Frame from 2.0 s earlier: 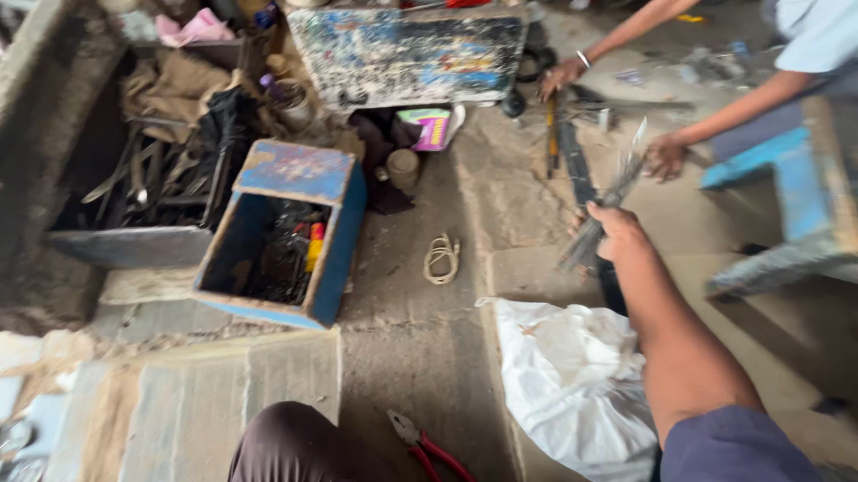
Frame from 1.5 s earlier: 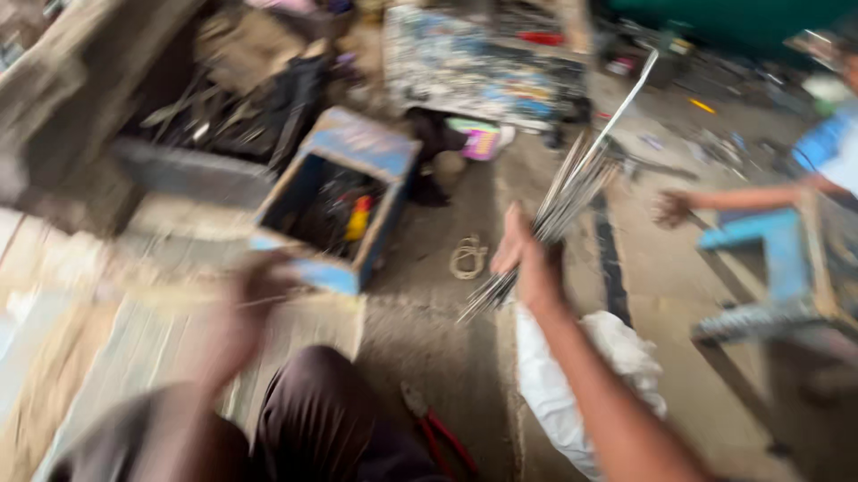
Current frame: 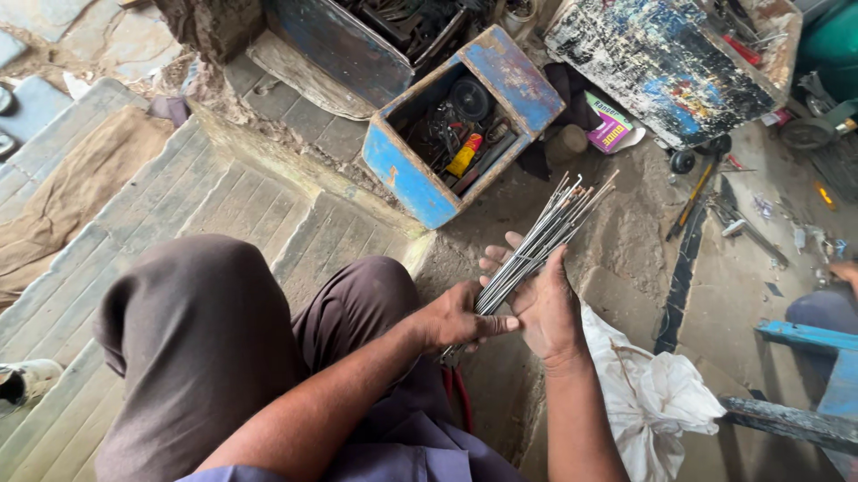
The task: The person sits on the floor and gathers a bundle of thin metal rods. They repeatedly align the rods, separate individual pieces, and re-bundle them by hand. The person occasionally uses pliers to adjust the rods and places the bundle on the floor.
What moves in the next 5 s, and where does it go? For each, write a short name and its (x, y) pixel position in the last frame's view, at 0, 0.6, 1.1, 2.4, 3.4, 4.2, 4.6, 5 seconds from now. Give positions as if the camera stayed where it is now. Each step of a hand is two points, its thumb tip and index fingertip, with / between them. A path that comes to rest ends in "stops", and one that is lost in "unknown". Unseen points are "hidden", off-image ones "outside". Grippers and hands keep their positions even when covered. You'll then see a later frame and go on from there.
bundle of thin metal rods: (520, 264) (486, 278) (479, 270) (461, 258) (462, 268) (473, 292) stops
left hand: (516, 324)/(495, 318) (508, 300)/(491, 312) (498, 299)/(490, 303) (454, 234)/(478, 260) (447, 233)/(472, 282) (489, 306)/(495, 305) (485, 292)/(488, 298) (488, 298)/(494, 302)
right hand: (569, 245)/(511, 232) (520, 260)/(502, 260) (507, 274)/(496, 275) (464, 283)/(462, 284) (497, 294)/(503, 276) (515, 267)/(527, 254) (495, 279)/(499, 272) (505, 269)/(509, 264)

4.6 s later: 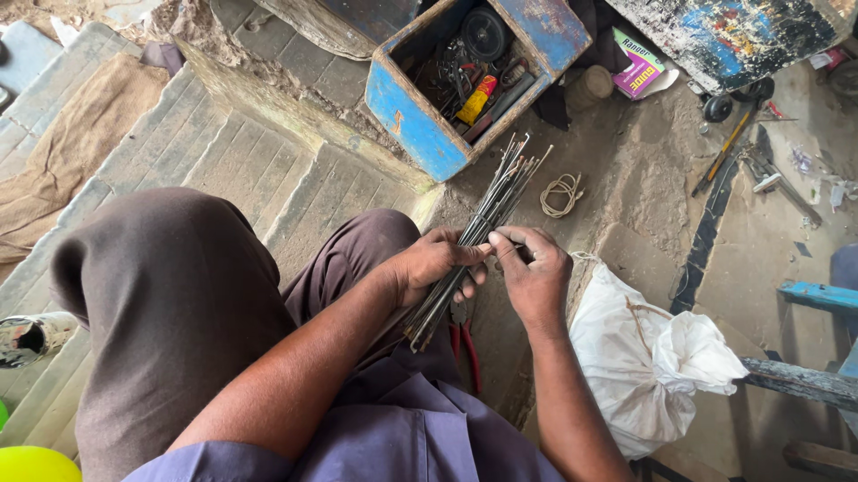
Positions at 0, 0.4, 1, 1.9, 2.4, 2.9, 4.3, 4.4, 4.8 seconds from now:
bundle of thin metal rods: (472, 244) (471, 248) (483, 238) (447, 216) (475, 229) (477, 238) (460, 241) (461, 243) (444, 223)
left hand: (487, 248)/(491, 254) (490, 255)/(498, 259) (480, 254)/(480, 255) (473, 224)/(471, 228) (489, 237)/(497, 232) (489, 248)/(501, 248) (451, 191)/(484, 236) (445, 191)/(483, 230) (463, 213)/(465, 215)
right hand: (498, 234)/(503, 227) (510, 224)/(514, 218) (507, 227)/(516, 212) (527, 241)/(528, 229) (519, 244)/(523, 231) (514, 210)/(519, 211) (468, 236)/(473, 215) (459, 238)/(468, 222) (485, 265)/(484, 260)

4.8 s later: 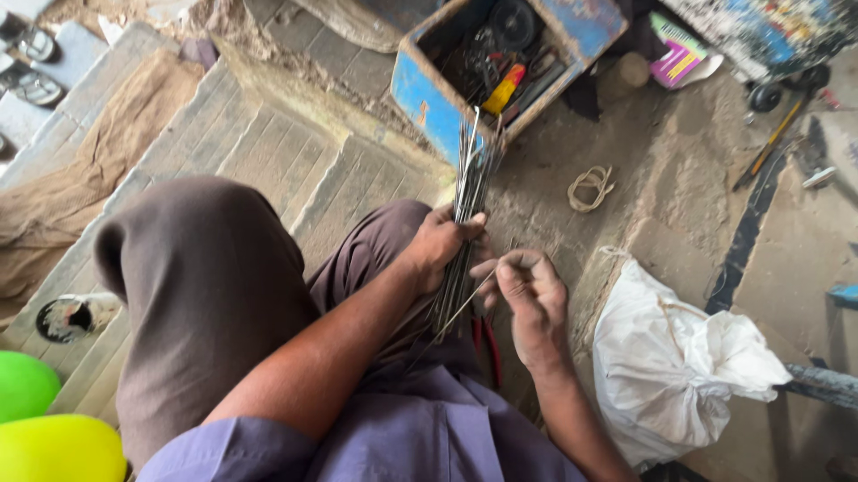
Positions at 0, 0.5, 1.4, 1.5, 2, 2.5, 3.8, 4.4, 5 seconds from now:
bundle of thin metal rods: (464, 225) (460, 231) (459, 230) (464, 234) (477, 244) (477, 245) (362, 135) (461, 197) (473, 224)
thin straight metal rod: (469, 300) (546, 283) (514, 267) (514, 265) hidden hidden (510, 269) stops
left hand: (483, 214)/(486, 216) (481, 218)/(485, 220) (482, 225)/(484, 227) (484, 228)/(488, 230) (492, 237)/(499, 241) (493, 242)/(497, 244) (380, 129)/(376, 110) (479, 204)/(488, 182) (502, 224)/(504, 208)
right hand: (505, 267)/(503, 262) (581, 227)/(584, 215) (507, 276)/(527, 254) (512, 270)/(527, 251) (499, 214)/(512, 195) (504, 224)/(499, 212) (504, 328)/(498, 323) (526, 249)/(525, 224) (512, 224)/(501, 205)

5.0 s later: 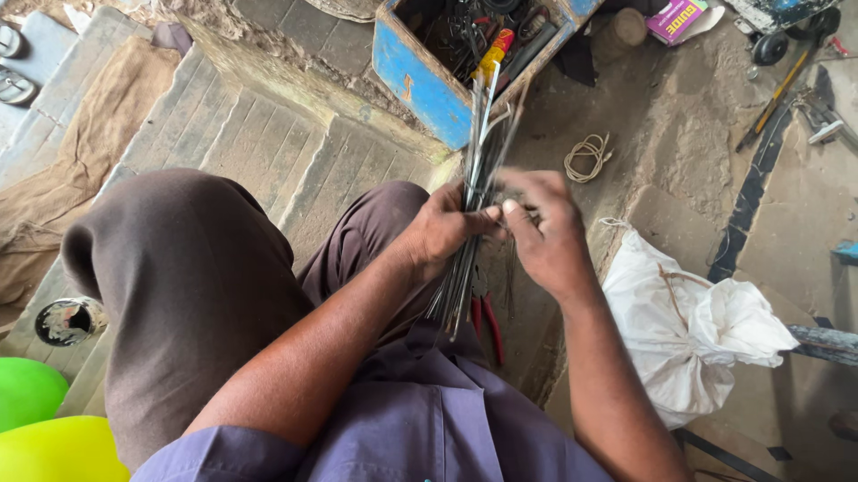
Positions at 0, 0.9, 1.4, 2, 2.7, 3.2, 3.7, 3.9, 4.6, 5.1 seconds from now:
bundle of thin metal rods: (472, 208) (428, 174) (465, 212) (472, 220) (473, 234) (451, 221) (436, 223) (453, 228) (447, 212) (461, 220)
thin bendable metal wire: hidden hidden hidden hidden (519, 178) (638, 176) (561, 193) (551, 210) (524, 256) (532, 216)
left hand: (502, 206)/(504, 189) (451, 168)/(448, 160) (467, 183)/(484, 193) (493, 219)/(497, 211) (507, 231)/(505, 227) (498, 209)/(478, 214) (480, 232)/(466, 240) (479, 247)/(466, 247) (476, 235)/(449, 236) (483, 218)/(480, 219)
right hand: (512, 206)/(500, 186) (560, 176)/(558, 174) (555, 182)/(550, 176) (547, 186)/(546, 184) (539, 171)/(535, 179) (763, 170)/(754, 169) (536, 214)/(571, 181) (509, 260)/(517, 256) (523, 284)/(525, 277) (542, 211)/(516, 203)

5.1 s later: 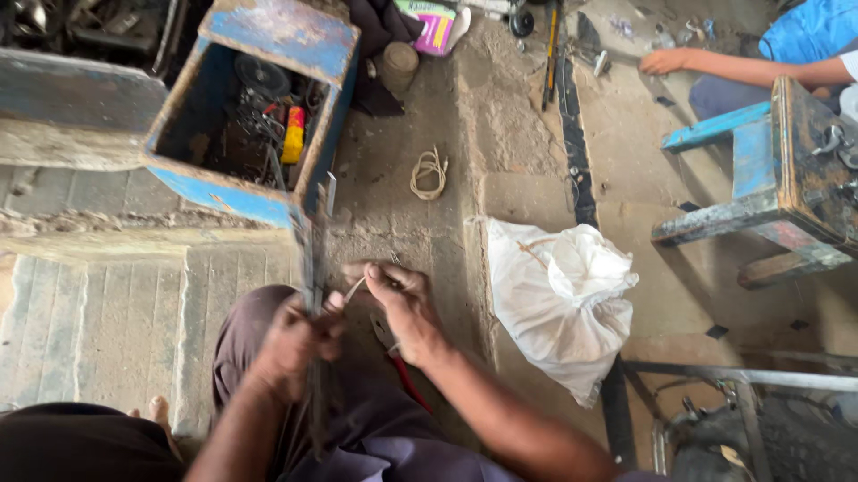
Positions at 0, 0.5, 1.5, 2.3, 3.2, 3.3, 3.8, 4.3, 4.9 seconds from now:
bundle of thin metal rods: (315, 315) (304, 318) (311, 284) (316, 277) (309, 308) (307, 311) (307, 312) (290, 321) (305, 295)
thin straight metal rod: (412, 282) (412, 282) (412, 282) (412, 282) (412, 282) (412, 282) (417, 270) (490, 188) (583, 82)
thin straight metal rod: (435, 300) (435, 300) (435, 300) (435, 300) (427, 284) (426, 282) (422, 273) (493, 192) (587, 86)
thin bendable metal wire: (358, 284) (447, 283) (580, 183) (572, 189) stops
left hand: (334, 301)/(333, 302) (329, 296)/(325, 305) (333, 272)/(327, 284) (339, 266)/(334, 278) (334, 282)/(325, 292) (335, 283)/(325, 294) (328, 291)/(320, 303) (318, 304)/(315, 313) (332, 289)/(329, 294)
right hand: (369, 272)/(349, 274) (486, 201)/(476, 252) (584, 162)/(591, 162) (643, 122)/(643, 123) (430, 277)/(434, 263) (407, 285)/(421, 262) (423, 292)/(437, 284) (405, 288)/(416, 274) (627, 72)/(618, 74)

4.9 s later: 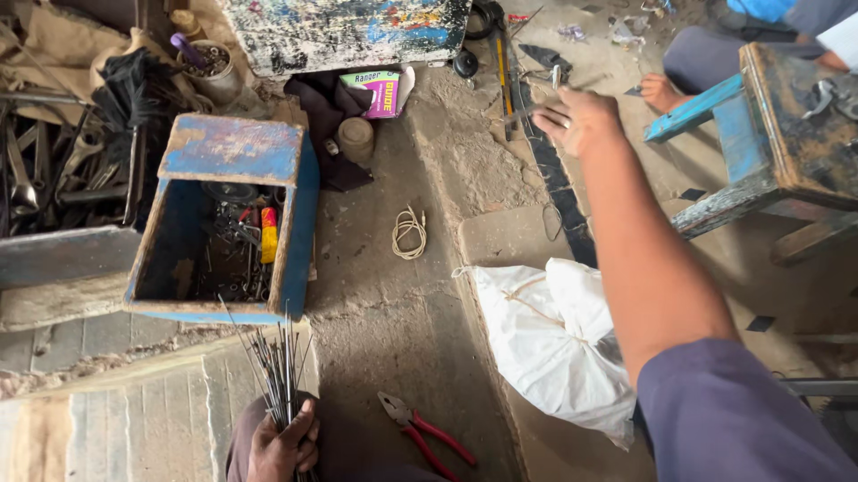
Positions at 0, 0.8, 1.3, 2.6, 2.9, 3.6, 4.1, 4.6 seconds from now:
bundle of thin metal rods: (284, 418) (296, 398) (289, 444) (295, 480) outside outside outside outside
thin straight metal rod: (527, 112) (619, 118) (619, 118) (619, 118) hidden hidden hidden hidden
thin straight metal rod: (531, 115) (631, 113) (631, 113) (631, 113) hidden hidden hidden hidden
left hand: (311, 403)/(309, 408) (329, 396)/(323, 404) (304, 427)/(310, 437) (310, 479)/(317, 454) (271, 461)/(281, 441) (206, 469)/(216, 453) (217, 462)/(235, 439) (221, 479)/(242, 457)
right hand: (566, 94)/(558, 98) (596, 149)/(581, 158) (454, 312)/(438, 310) (272, 410)/(294, 377) outside/(270, 434) outside outside outside

